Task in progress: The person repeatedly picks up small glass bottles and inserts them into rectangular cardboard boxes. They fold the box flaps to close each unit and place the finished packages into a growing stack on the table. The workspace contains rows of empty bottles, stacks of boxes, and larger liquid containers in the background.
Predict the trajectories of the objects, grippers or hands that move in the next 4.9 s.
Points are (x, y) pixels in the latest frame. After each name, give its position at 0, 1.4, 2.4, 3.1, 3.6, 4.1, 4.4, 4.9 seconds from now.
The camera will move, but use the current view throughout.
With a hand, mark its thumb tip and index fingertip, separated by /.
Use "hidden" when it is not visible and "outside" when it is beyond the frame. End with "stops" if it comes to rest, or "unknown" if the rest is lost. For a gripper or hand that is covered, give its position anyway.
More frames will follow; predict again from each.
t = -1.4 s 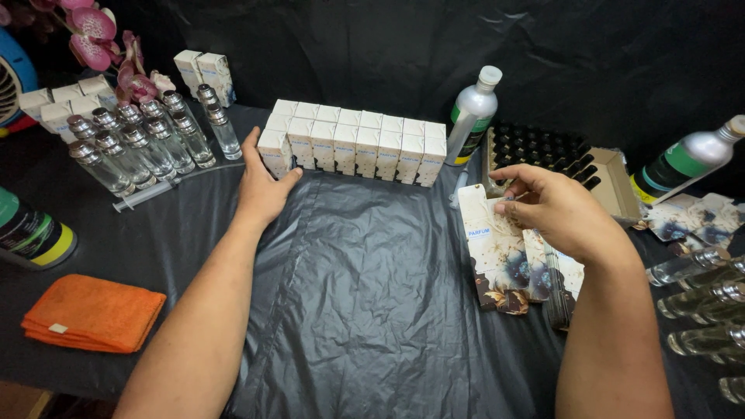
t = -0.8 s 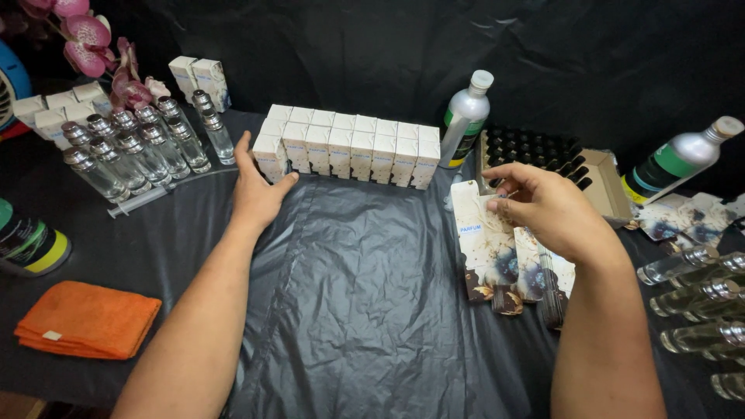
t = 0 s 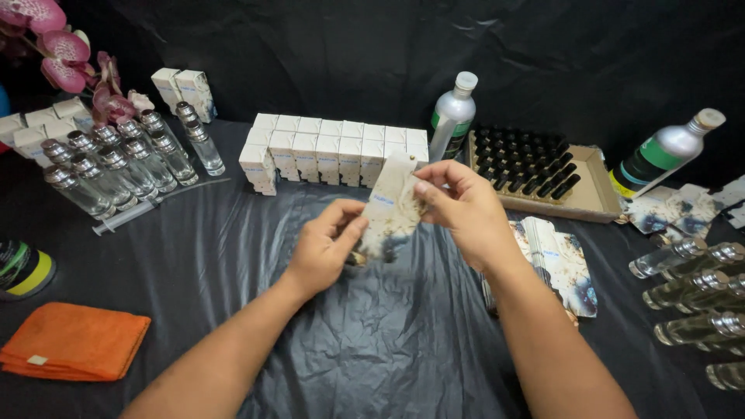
floral printed perfume box: (390, 209) (381, 193) (390, 197) stops
left hand: (365, 221)/(373, 210) (375, 225)/(375, 228) (380, 236)/(381, 236) (378, 234)/(377, 234) (380, 236)/(380, 241) stops
right hand: (414, 186)/(413, 174) (366, 227)/(372, 221) (374, 224)/(381, 214) (384, 199)/(389, 188) (377, 219)/(382, 208) (374, 225)/(379, 218) (379, 210)/(383, 201) (392, 191)/(397, 181)

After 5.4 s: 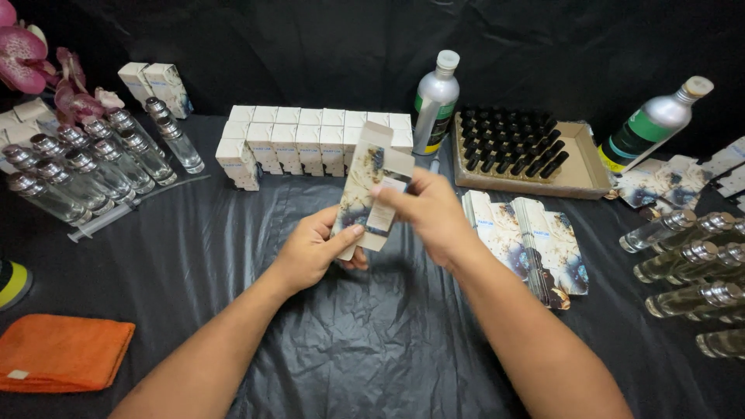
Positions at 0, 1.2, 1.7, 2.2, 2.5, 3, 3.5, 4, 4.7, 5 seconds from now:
floral printed perfume box: (372, 190) (346, 207) (357, 210) (364, 221) (369, 245) stops
left hand: (364, 227)/(365, 228) (321, 201)/(329, 194) (337, 218)/(320, 168) (364, 244)/(355, 184) (368, 251)/(369, 208) (374, 259)/(376, 214) (371, 253)/(372, 210) stops
right hand: (369, 191)/(372, 185) (356, 233)/(338, 187) (355, 232)/(353, 182) (364, 226)/(368, 185) (376, 173)/(370, 172) (376, 197)/(376, 190) (385, 193)/(373, 182) (375, 196)/(370, 183) (388, 191)/(373, 178) (372, 197)/(373, 185)

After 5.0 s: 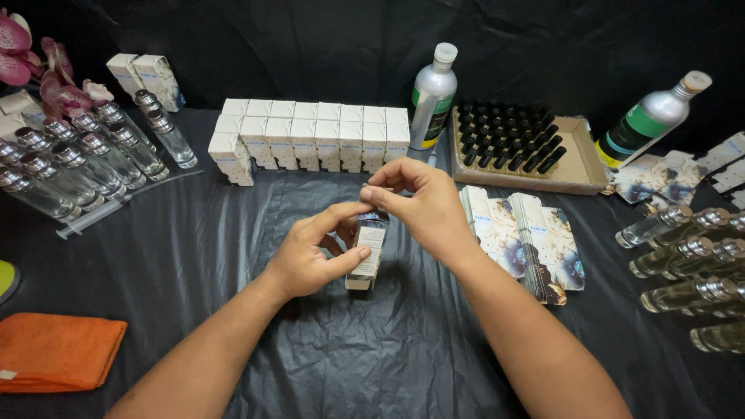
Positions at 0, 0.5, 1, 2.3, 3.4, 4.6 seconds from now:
left hand: (366, 250)/(367, 207) (367, 251)/(368, 206) (366, 251)/(366, 207) (364, 249)/(366, 207) (357, 240)/(353, 198) (355, 237)/(347, 193)
right hand: (367, 193)/(369, 181) (377, 188)/(367, 178) (368, 193)/(365, 184) (367, 190)/(360, 179) (377, 197)/(353, 184) (374, 200)/(358, 188)

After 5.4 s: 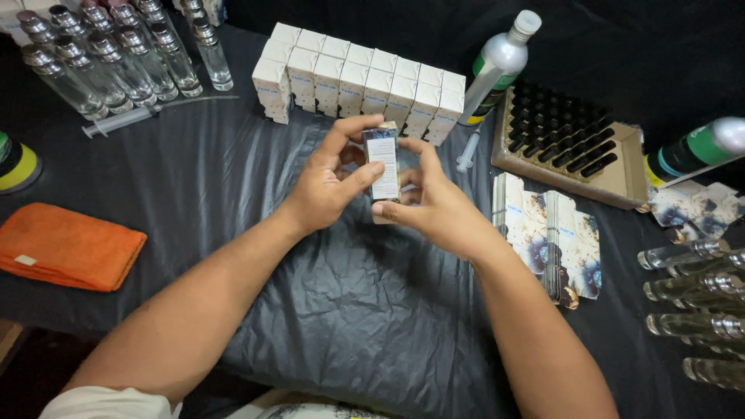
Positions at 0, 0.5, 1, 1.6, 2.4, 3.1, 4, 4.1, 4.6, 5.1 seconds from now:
floral printed perfume box: (382, 164) (397, 144) (398, 178) (405, 193) (408, 211) stops
left hand: (379, 164)/(377, 118) (374, 158)/(353, 114) (393, 184)/(381, 117) (400, 209)/(403, 148) (403, 222)/(414, 175) (401, 224)/(413, 176) (401, 221)/(410, 171) stops
right hand: (378, 206)/(403, 145) (420, 164)/(446, 106) (412, 160)/(430, 119) (411, 168)/(413, 151) (415, 157)/(415, 141) (421, 153)/(415, 139) (413, 149)/(418, 136) (412, 145)/(416, 134) (423, 146)/(420, 130) (412, 145)/(411, 135)

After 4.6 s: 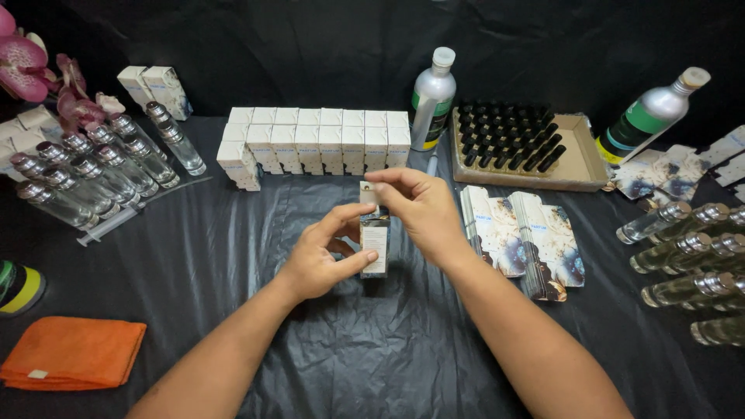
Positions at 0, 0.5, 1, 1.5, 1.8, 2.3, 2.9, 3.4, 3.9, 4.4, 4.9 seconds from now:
floral printed perfume box: (374, 244) (374, 245) (372, 244) (375, 246) (373, 246) (362, 233) stops
small glass bottle with black cap: (551, 158) (551, 158) (551, 158) (551, 158) (551, 158) (551, 158) (551, 158) (551, 158) (550, 158) (578, 150) (415, 144)
left hand: (374, 255)/(371, 208) (374, 257)/(371, 210) (372, 253)/(369, 207) (376, 256)/(373, 208) (375, 254)/(372, 206) (367, 246)/(363, 190) (365, 243)/(348, 178) (362, 242)/(346, 177) (365, 245)/(349, 179) (365, 248)/(350, 180) (365, 243)/(341, 172)
right hand: (375, 186)/(370, 173) (366, 188)/(364, 179) (377, 186)/(363, 173) (365, 188)/(362, 174) (376, 184)/(365, 172) (356, 220)/(360, 164) (376, 201)/(366, 163) (412, 167)/(414, 135) (564, 163)/(564, 147) (576, 147)/(588, 134) (430, 126)/(430, 102)

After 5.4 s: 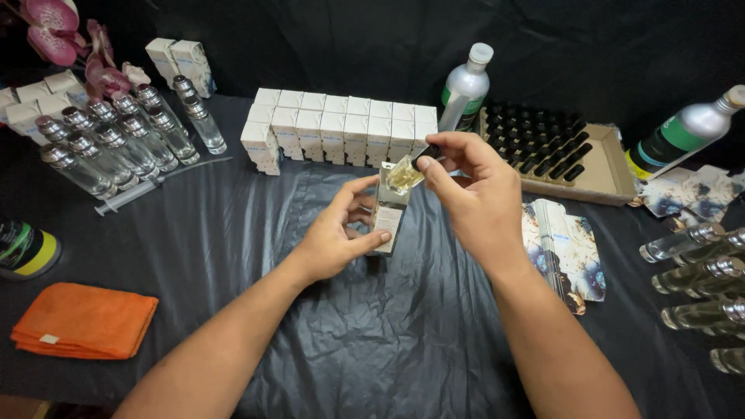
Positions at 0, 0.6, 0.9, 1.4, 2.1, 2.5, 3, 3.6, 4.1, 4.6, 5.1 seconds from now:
floral printed perfume box: (388, 221) (385, 209) (380, 210) (379, 216) (381, 215) (378, 214) (375, 213) (360, 187) (362, 202) (285, 168) (288, 158)
left hand: (383, 235)/(373, 177) (385, 229)/(371, 172) (379, 223)/(361, 161) (386, 231)/(380, 180) (382, 228)/(364, 176) (378, 223)/(361, 174) (376, 221)/(359, 170) (364, 197)/(334, 148) (352, 218)/(344, 180) (281, 182)/(279, 160) (286, 169)/(281, 153)
right hand: (427, 162)/(431, 139) (388, 189)/(391, 161) (385, 193)/(386, 172) (381, 201)/(410, 136) (399, 179)/(387, 169) (397, 182)/(388, 173) (387, 194)/(379, 179) (350, 227)/(378, 181) (392, 220)/(366, 175) (389, 217)/(386, 175) (384, 216)/(383, 192)

